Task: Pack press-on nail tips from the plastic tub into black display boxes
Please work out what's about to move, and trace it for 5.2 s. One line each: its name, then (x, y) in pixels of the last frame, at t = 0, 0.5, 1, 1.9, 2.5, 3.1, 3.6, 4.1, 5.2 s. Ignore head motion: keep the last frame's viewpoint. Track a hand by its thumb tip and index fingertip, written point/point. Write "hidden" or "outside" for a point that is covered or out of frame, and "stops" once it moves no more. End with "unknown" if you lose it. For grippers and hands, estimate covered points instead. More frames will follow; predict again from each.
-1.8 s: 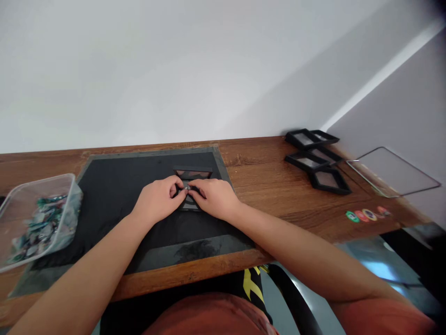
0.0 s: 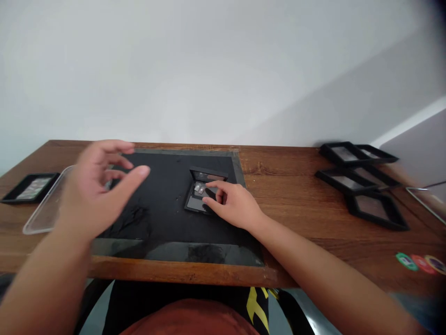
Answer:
small clear packet of nail tips: (199, 189) (200, 191) (200, 193) (199, 192) (202, 197) (205, 202) stops
small green-edged packet of nail tips: hidden (87, 198) (81, 183) (71, 188) (205, 190) stops
left hand: (139, 168)/(129, 148) (96, 205)/(100, 198) (83, 186)/(76, 184) (75, 185)/(75, 193) (200, 186)/(204, 184) (203, 195)/(207, 187) (203, 195)/(207, 188) (201, 193)/(205, 187) (198, 191)/(204, 188)
right hand: (206, 198)/(206, 189) (211, 190)/(205, 191) (206, 197)/(202, 195) (208, 194)/(205, 195) (207, 195)/(206, 190) (210, 196)/(208, 198) (214, 194)/(211, 197) (213, 192)/(211, 195) (211, 195)/(212, 200)

